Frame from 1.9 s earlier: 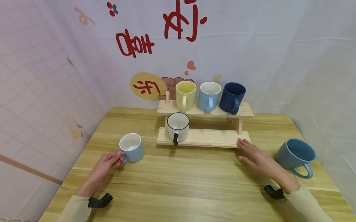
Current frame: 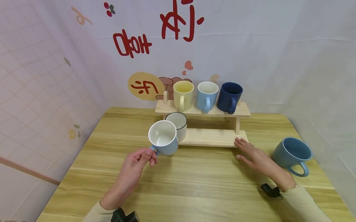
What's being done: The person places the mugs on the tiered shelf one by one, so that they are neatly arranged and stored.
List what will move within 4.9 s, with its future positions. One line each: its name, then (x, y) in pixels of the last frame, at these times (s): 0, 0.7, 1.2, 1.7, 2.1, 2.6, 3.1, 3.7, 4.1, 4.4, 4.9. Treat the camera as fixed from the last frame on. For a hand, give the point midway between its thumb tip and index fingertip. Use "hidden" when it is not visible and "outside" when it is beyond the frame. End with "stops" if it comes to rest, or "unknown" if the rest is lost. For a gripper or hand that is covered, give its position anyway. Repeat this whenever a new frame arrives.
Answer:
small light blue mug with white interior: (164, 138) (190, 140) (203, 138) (203, 131) (201, 128) stops
left hand: (153, 156) (182, 157) (199, 155) (204, 147) (204, 142) (204, 140) (205, 139) (201, 141) (197, 147) (194, 152) (174, 147)

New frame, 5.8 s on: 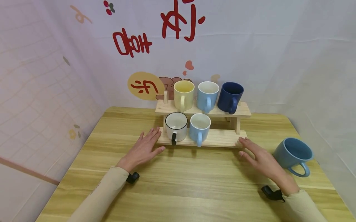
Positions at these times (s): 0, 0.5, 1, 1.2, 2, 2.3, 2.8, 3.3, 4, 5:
large teal blue mug: (293, 154) (293, 154) (293, 154) (293, 154) (293, 154) (293, 154) (294, 152) (295, 148) (279, 139) (248, 136)
right hand: (241, 147) (266, 146) (306, 147) (313, 150) (305, 170) (303, 171) (307, 167) (311, 164) (294, 158) (257, 151)

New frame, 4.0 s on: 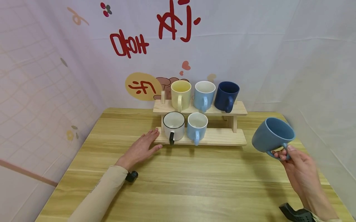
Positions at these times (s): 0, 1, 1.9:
large teal blue mug: (273, 136) (243, 133) hidden
right hand: (288, 154) (253, 148) unknown

